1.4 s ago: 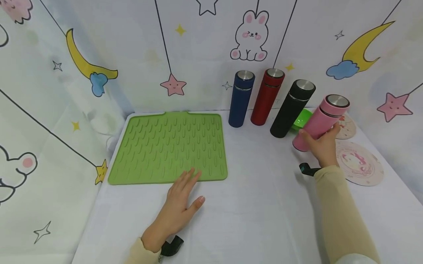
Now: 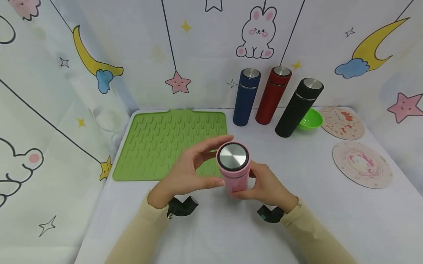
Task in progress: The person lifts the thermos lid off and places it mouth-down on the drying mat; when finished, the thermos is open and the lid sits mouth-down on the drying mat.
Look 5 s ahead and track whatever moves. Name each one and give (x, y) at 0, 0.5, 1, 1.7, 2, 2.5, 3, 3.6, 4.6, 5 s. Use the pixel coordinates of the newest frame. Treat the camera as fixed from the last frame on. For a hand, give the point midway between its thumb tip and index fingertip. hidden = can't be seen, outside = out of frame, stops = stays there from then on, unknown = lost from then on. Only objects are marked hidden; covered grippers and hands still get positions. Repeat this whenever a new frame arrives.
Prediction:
pink thermos body: (236, 183) (241, 191) (241, 184) (245, 182) (246, 194) (249, 198) (247, 188) (245, 193) (243, 193) (243, 185)
pink thermos lid with steel top: (233, 159) (224, 186) (224, 168) (228, 167) (228, 187) (230, 197) (229, 176) (227, 182) (225, 179) (225, 172)
left hand: (229, 161) (232, 189) (232, 172) (234, 172) (235, 192) (237, 201) (237, 180) (235, 188) (233, 183) (233, 175)
right hand: (232, 181) (230, 196) (233, 183) (236, 183) (235, 199) (237, 204) (236, 191) (235, 198) (233, 196) (236, 183)

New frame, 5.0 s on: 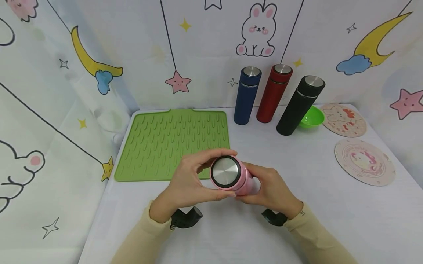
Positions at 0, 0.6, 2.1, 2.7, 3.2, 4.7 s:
pink thermos body: (245, 185) (248, 178) (313, 140) (326, 130) (333, 129) (334, 128)
pink thermos lid with steel top: (227, 172) (223, 171) (167, 141) (148, 131) (147, 123) (146, 122)
left hand: (235, 175) (230, 174) (172, 139) (152, 129) (149, 121) (147, 120)
right hand: (237, 183) (242, 181) (310, 140) (321, 131) (329, 129) (330, 128)

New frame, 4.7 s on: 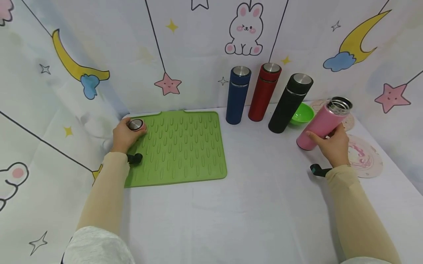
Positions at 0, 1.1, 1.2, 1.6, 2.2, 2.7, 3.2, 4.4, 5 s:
black thermos body: (286, 111) (286, 111) (286, 111) (286, 111) (286, 111) (286, 111) (287, 110) (270, 134) (239, 171)
black thermos lid with steel top: (300, 84) (300, 84) (300, 84) (300, 84) (300, 84) (300, 84) (300, 84) (281, 108) (245, 143)
left hand: (137, 124) (160, 149) (165, 153) (176, 168) (188, 178) (187, 180) (187, 179) (193, 179) (222, 166)
right hand: (319, 124) (310, 154) (299, 158) (280, 158) (289, 126) (291, 111) (290, 104) (270, 129) (239, 167)

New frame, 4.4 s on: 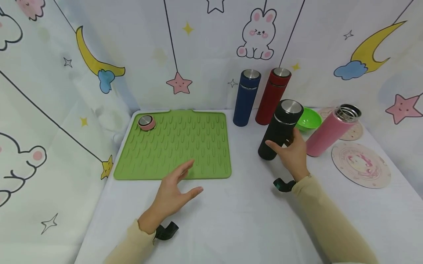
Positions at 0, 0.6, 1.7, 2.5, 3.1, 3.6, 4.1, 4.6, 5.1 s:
black thermos body: (277, 137) (245, 171) (237, 189) (233, 183) (232, 201) (236, 189) (236, 179) (236, 204) (237, 200)
black thermos lid with steel top: (290, 111) (253, 144) (231, 171) (231, 162) (223, 182) (227, 172) (228, 164) (227, 192) (226, 200)
left hand: (199, 175) (229, 164) (238, 176) (238, 165) (232, 185) (235, 175) (236, 165) (232, 195) (234, 204)
right hand: (277, 132) (245, 166) (232, 185) (232, 178) (228, 197) (231, 186) (233, 178) (230, 200) (227, 200)

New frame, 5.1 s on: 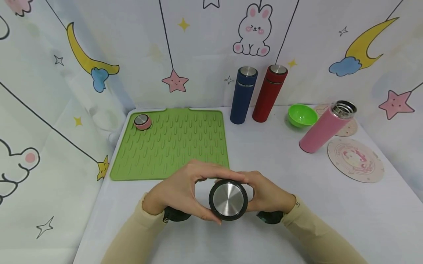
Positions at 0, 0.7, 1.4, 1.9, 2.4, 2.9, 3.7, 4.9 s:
black thermos body: (236, 198) (238, 193) (237, 183) (239, 182) (245, 170) (263, 163) (298, 157) (318, 155)
black thermos lid with steel top: (228, 199) (228, 183) (228, 168) (226, 165) (225, 163) (216, 154) (183, 134) (172, 121)
left hand: (234, 203) (234, 187) (234, 172) (232, 168) (231, 164) (221, 156) (186, 132) (173, 119)
right hand: (226, 198) (229, 190) (231, 181) (233, 179) (240, 175) (262, 166) (297, 160) (316, 158)

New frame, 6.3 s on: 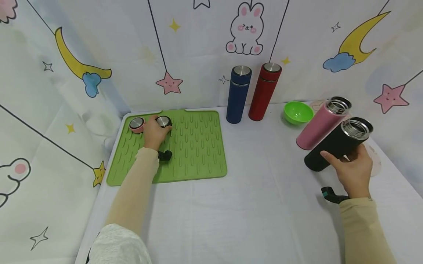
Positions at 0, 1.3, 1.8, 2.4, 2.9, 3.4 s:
left hand: (165, 121) (170, 121) (184, 144) (180, 159) (184, 168) unknown
right hand: (335, 145) (342, 164) (314, 172) (286, 148) (275, 120) (269, 103)

